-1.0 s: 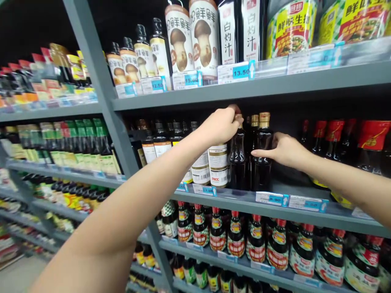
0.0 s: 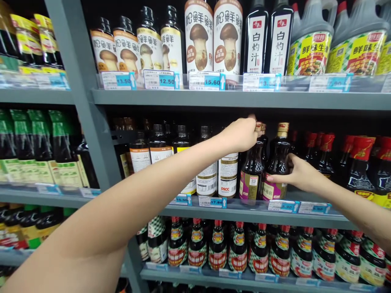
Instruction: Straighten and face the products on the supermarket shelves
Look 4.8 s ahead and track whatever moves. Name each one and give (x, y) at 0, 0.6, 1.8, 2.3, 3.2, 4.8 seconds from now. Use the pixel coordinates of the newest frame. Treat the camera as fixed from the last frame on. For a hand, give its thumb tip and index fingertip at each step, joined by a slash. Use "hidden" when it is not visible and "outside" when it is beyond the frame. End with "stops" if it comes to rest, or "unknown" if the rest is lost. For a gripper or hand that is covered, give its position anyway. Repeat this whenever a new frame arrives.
dark bottle with gold cap and purple label: (252, 165) (251, 170) (250, 174) stops
white and gold mushroom label sauce bottle: (206, 173) (206, 173) (206, 173) (207, 169) (203, 167) (206, 164)
white and yellow mushroom label sauce bottle: (183, 151) (183, 151) (183, 151) (183, 151) (183, 151) (185, 163)
left hand: (260, 133)/(255, 128) (257, 127)/(252, 125) (213, 129)/(215, 123) (212, 131)/(206, 129) (208, 130)/(204, 125) (192, 130)/(185, 129)
right hand: (270, 178)/(273, 161) (270, 184)/(267, 169) (262, 155)/(264, 138) (221, 133)/(228, 124) (222, 132)/(228, 127) (223, 131)/(225, 130)

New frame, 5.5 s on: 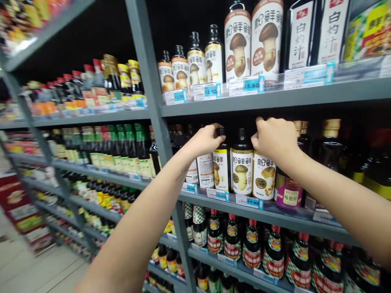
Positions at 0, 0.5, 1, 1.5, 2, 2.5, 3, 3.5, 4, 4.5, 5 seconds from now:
white and gold label sauce bottle: (265, 169) (267, 169) (251, 167) (226, 166) (221, 165) (226, 166) (221, 165) stops
white and yellow mushroom label sauce bottle: (221, 163) (223, 166) (222, 163) (222, 163) (222, 163) (222, 163) (222, 163) (222, 163) (222, 163) (218, 162) (210, 166)
white and orange mushroom label sauce bottle: (205, 167) (205, 167) (199, 161) (192, 162) (196, 161) (196, 161) (196, 161) (201, 163) (200, 161) stops
white and orange mushroom label sauce bottle: (191, 169) (191, 169) (191, 169) (191, 169) (184, 162) (189, 164) (188, 163) (189, 164) (190, 163) (191, 163) (190, 158)
left hand: (227, 136)/(226, 130) (226, 134)/(219, 132) (203, 133)/(209, 129) (205, 134)/(202, 130) (195, 128)/(198, 128) (190, 136)/(191, 136) (182, 139)/(186, 141) (186, 138)/(187, 139) (186, 139)/(188, 139) (186, 139)/(188, 139) (190, 142)/(197, 136)
right hand: (259, 133)/(260, 131) (260, 132)/(260, 130) (257, 131)/(265, 131) (252, 131)/(265, 128) (255, 133)/(266, 130) (260, 138)/(269, 132) unknown

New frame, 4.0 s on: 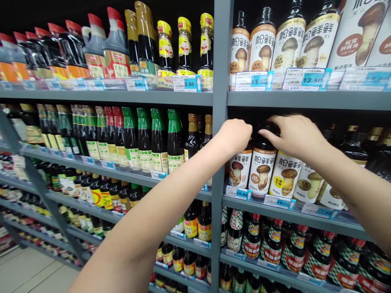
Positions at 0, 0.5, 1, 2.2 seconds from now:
white and gold label sauce bottle: (341, 179) (341, 179) (341, 179) (360, 180)
left hand: (249, 137)/(246, 137) (249, 137)/(243, 137) (278, 145)/(276, 136) (326, 173)/(337, 132)
right hand: (264, 131)/(271, 125) (280, 134)/(289, 132) (307, 132)/(318, 131) (340, 138)/(342, 136)

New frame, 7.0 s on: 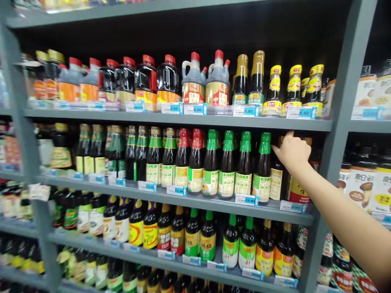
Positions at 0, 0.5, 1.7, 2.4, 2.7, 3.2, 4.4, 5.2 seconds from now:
right hand: (272, 144)/(289, 136) (279, 146)/(284, 139) (275, 149)/(293, 133) stops

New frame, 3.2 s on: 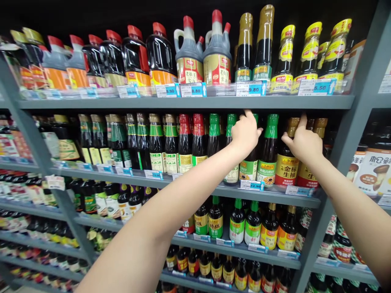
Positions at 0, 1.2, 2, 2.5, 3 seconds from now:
dark bottle with green cap and green label: (214, 142) (214, 142) (214, 142) (216, 153) (215, 153)
left hand: (259, 129)/(247, 114) (236, 129)/(230, 113) (240, 130)/(232, 113) (209, 128)/(209, 122) (222, 131)/(210, 123)

